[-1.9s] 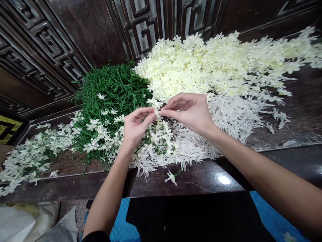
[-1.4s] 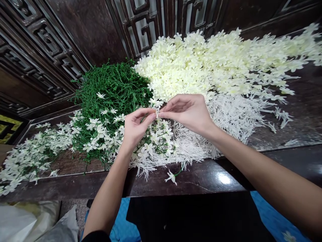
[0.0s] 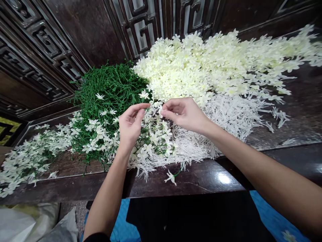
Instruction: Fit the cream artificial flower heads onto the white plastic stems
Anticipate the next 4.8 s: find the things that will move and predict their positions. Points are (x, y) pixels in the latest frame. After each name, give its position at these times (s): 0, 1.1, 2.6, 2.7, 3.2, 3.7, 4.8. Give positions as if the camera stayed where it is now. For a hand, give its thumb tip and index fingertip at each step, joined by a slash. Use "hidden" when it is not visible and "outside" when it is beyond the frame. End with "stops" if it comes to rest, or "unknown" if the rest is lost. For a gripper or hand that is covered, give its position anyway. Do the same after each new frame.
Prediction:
left hand: (146, 109)/(148, 106) (163, 123)/(157, 112) (153, 114)/(154, 114) (154, 115)/(154, 115) (154, 116)/(155, 116) (153, 116)/(156, 119) (152, 117)/(156, 120)
right hand: (157, 115)/(160, 116) (155, 117)/(160, 116) (162, 109)/(163, 110) (162, 111)/(161, 113) (161, 114)/(158, 116) (161, 115)/(157, 119) (161, 117)/(155, 123)

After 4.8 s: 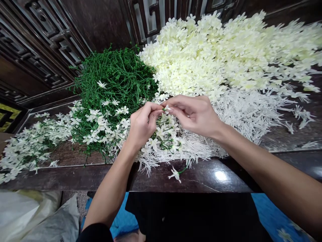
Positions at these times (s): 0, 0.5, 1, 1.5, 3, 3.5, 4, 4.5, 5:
cream flower head: (167, 109) (166, 111) (167, 112) (128, 88) hidden hidden hidden hidden hidden
green plastic stem: (164, 110) (163, 111) (164, 111) (121, 90) hidden hidden hidden hidden hidden
green plastic stem: hidden hidden hidden hidden hidden (116, 117) (123, 116) (127, 114) (146, 110)
left hand: (159, 109)/(163, 113) (159, 110)/(164, 114) (158, 110)/(164, 113) (121, 91)/(127, 93) (109, 90)/(106, 87) (111, 90)/(103, 86) (142, 95)/(128, 100) (148, 96)/(134, 97) (162, 107)/(154, 104)
right hand: (169, 110)/(162, 116) (171, 109)/(162, 116) (171, 109)/(161, 115) (176, 95)/(172, 99) (176, 99)/(172, 105) (178, 98)/(174, 103) (185, 100)/(184, 97) (187, 105)/(179, 107) (174, 104)/(174, 98)

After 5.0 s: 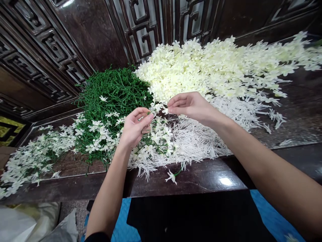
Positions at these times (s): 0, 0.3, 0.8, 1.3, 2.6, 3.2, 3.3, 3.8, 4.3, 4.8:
cream flower head: (166, 111) (159, 119) (152, 116) (155, 116) (161, 119) (158, 120) (158, 119) (157, 116) stops
white plastic stem: hidden hidden hidden (171, 117) (164, 122) (162, 121) (163, 120) (159, 117) stops
left hand: (155, 116)/(150, 114) (164, 121)/(160, 118) (152, 113)/(144, 120) (156, 114)/(154, 116) (162, 120)/(159, 117) (162, 119)/(156, 115) (162, 119)/(156, 115) (159, 117)/(156, 115) (161, 119)/(159, 116) (158, 118)/(156, 114)
right hand: (166, 113)/(166, 108) (160, 122)/(160, 118) (178, 129)/(173, 128) (171, 120)/(171, 117) (161, 124)/(165, 118) (160, 126)/(161, 117) (159, 127)/(160, 116) (159, 122)/(158, 122) (161, 119)/(158, 120) (157, 124)/(155, 110)

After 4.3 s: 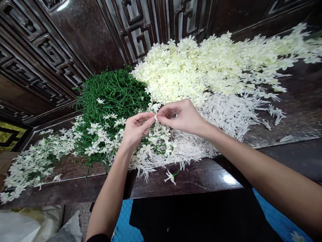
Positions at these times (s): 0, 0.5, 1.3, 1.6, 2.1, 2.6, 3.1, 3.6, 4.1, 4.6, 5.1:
green plastic stem: hidden hidden hidden hidden (154, 117) (155, 118) (155, 120) (155, 119) (154, 120) (144, 112) hidden
cream flower head: (155, 117) (155, 115) (159, 112) (157, 115) (157, 116) (158, 117) (157, 119) (156, 118) (156, 119) (148, 109) hidden
left hand: (158, 119)/(156, 117) (155, 118)/(153, 114) (152, 115)/(150, 108) (153, 115)/(151, 116) (156, 116)/(155, 116) (156, 118)/(157, 120) (152, 120)/(157, 121) (152, 121)/(157, 123) (151, 122)/(157, 124) (147, 111)/(147, 114) (142, 109)/(137, 108)
right hand: (158, 119)/(155, 120) (154, 125)/(152, 110) (156, 116)/(158, 117) (156, 118)/(158, 119) (157, 118)/(157, 120) (159, 117)/(158, 120) (159, 119)/(158, 123) (161, 120)/(158, 125) (161, 121)/(157, 125) (163, 107)/(162, 108) (166, 128)/(167, 126)

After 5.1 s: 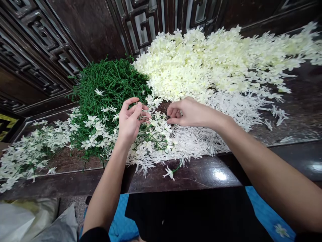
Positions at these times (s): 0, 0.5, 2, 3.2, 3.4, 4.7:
cream flower head: hidden hidden (163, 112) hidden hidden (153, 106)
left hand: (144, 102)/(138, 101) (148, 108)/(135, 98) (159, 114)/(159, 107) (155, 111)/(153, 109) (158, 121)/(156, 119) (154, 112)/(151, 108)
right hand: (167, 124)/(168, 121) (171, 114)/(170, 115) (163, 113)/(164, 106) (175, 109)/(165, 109) (172, 104)/(163, 104) (160, 111)/(158, 112)

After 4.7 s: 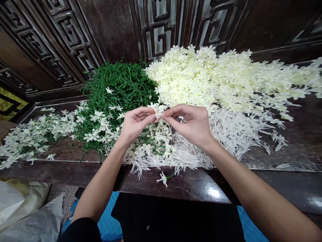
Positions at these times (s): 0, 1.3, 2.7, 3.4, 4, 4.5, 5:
left hand: (159, 118)/(156, 113) (161, 119)/(159, 115) (164, 119)/(161, 115) (163, 120)/(164, 115) (159, 114)/(159, 114) (160, 118)/(160, 116) (158, 115)/(159, 112)
right hand: (164, 117)/(162, 118) (164, 118)/(160, 119) (168, 117)/(166, 121) (167, 117)/(166, 119) (163, 115)/(170, 114) (158, 126)/(160, 111) (160, 118)/(163, 119)

